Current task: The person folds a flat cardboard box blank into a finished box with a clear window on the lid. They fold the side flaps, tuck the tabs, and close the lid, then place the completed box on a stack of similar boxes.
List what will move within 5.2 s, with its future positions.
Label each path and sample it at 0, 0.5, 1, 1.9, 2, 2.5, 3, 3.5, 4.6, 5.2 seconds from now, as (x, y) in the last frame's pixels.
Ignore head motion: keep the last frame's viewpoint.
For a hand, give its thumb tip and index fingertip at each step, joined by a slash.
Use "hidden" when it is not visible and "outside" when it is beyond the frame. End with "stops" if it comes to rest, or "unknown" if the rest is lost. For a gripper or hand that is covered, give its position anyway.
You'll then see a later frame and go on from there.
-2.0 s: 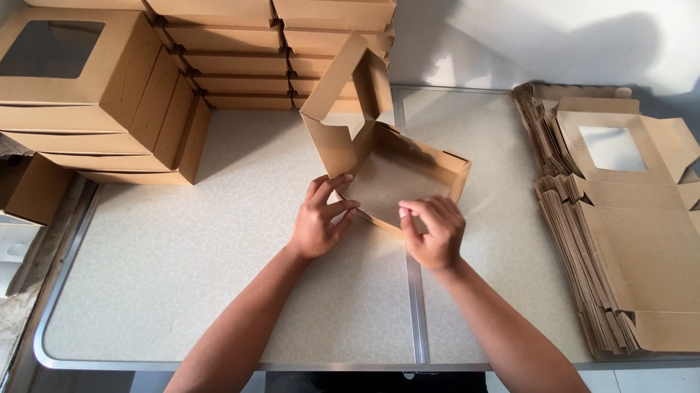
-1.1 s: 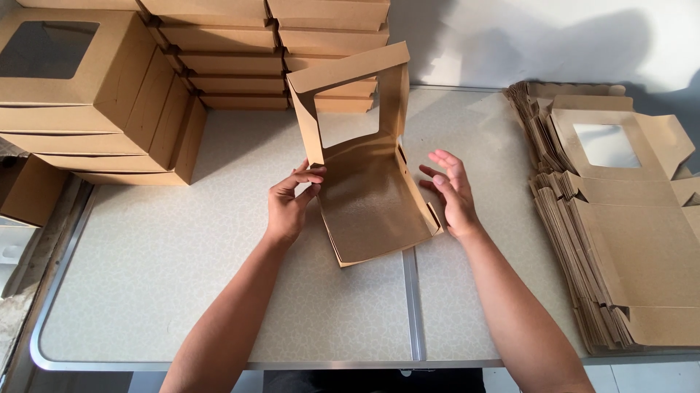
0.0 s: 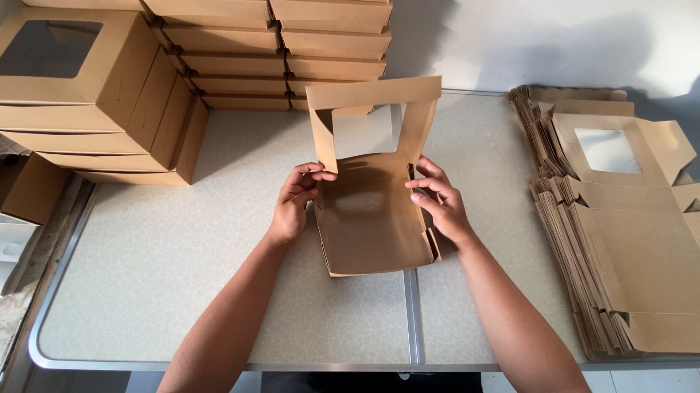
brown cardboard box with window lid: (373, 180) (370, 184) (377, 185) (376, 186) (376, 186) (376, 191) (373, 195) (372, 200) (384, 190) (383, 191)
left hand: (313, 195)/(317, 168) (318, 191)/(319, 170) (331, 196)/(332, 186) (328, 194)/(320, 182) (329, 193)/(320, 180) (337, 193)/(320, 185) (322, 188)/(314, 178) (320, 190)/(315, 161) (331, 206)/(325, 162) (331, 211)/(326, 161)
right hand: (412, 197)/(408, 185) (415, 190)/(408, 186) (421, 187)/(417, 185) (414, 186)/(432, 163) (416, 183)/(440, 160) (420, 180)/(435, 160) (424, 191)/(435, 161) (414, 194)/(421, 161) (425, 206)/(427, 157) (425, 203)/(426, 155)

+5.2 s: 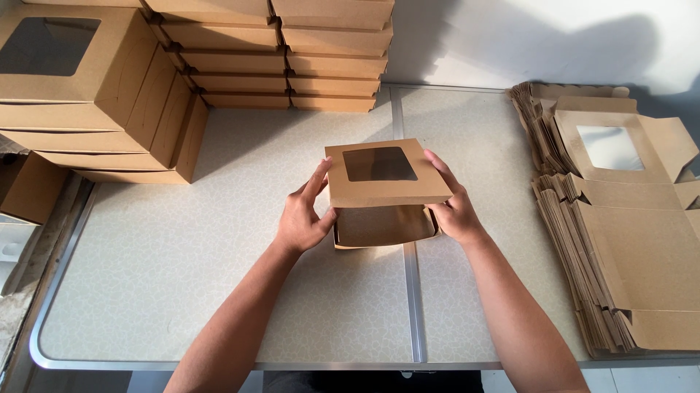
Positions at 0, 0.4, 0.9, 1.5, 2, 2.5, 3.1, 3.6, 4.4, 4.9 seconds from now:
brown cardboard box with window lid: (385, 189) (383, 186) (379, 185) (363, 182) (369, 183) (372, 183) (379, 180) (385, 156) (380, 156) (380, 159)
left hand: (333, 209)/(328, 158) (328, 209)/(329, 161) (326, 205)/(327, 158) (312, 196)/(313, 151) (317, 201)/(319, 154) (325, 216)/(323, 156) (347, 246)/(335, 159) (346, 206)/(337, 182) (339, 190)/(339, 190) (341, 196)/(340, 200)
right hand: (427, 201)/(428, 153) (424, 201)/(426, 158) (427, 208)/(420, 157) (413, 215)/(406, 162) (420, 210)/(410, 164) (428, 218)/(412, 164) (436, 184)/(436, 178) (444, 175)/(448, 168) (437, 175)/(441, 166) (436, 178)/(435, 172)

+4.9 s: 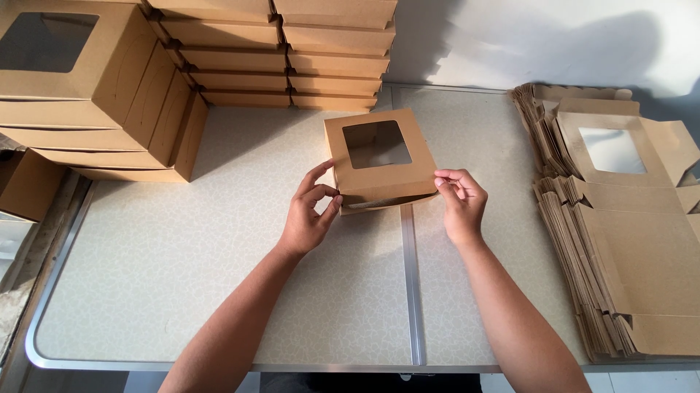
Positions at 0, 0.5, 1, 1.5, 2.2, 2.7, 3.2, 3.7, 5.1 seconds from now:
brown cardboard box with window lid: (381, 159) (380, 160) (380, 164) (376, 163) (381, 168) (379, 163) (369, 164) (372, 183) (364, 179)
left hand: (341, 197)/(340, 201) (347, 207)/(328, 196) (347, 209)/(352, 179) (338, 202)/(344, 176) (353, 211)/(356, 191) (350, 202)/(355, 186) (322, 183)/(330, 175) (358, 243)/(354, 183) (353, 229)/(343, 186)
right hand: (437, 179)/(437, 173) (434, 187)/(435, 181) (412, 216)/(415, 174) (405, 213)/(404, 184) (396, 205)/(393, 200) (425, 188)/(424, 166) (413, 204)/(416, 167) (378, 241)/(383, 212) (398, 204)/(426, 177)

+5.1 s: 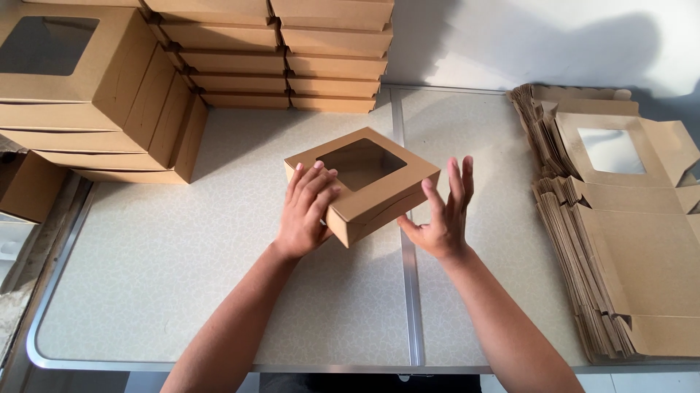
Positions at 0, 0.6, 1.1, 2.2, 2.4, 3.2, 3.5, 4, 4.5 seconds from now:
brown cardboard box with window lid: (362, 179) (350, 172) (316, 156) (2, 33) outside outside stops
left hand: (351, 229)/(341, 186) (350, 208)/(354, 191) (321, 198)/(317, 190) (333, 198)/(321, 212) (331, 199)/(322, 211) (337, 202)/(331, 211) (334, 200)/(330, 211) (335, 192)/(323, 199) (185, 177)/(150, 170)
right hand: (396, 204)/(423, 177) (387, 210)/(386, 193) (361, 197)/(387, 183) (115, 68)/(80, 33) (123, 74)/(59, 36) (108, 123)/(46, 59) (112, 124)/(42, 51) (289, 162)/(285, 116) (390, 203)/(401, 168)

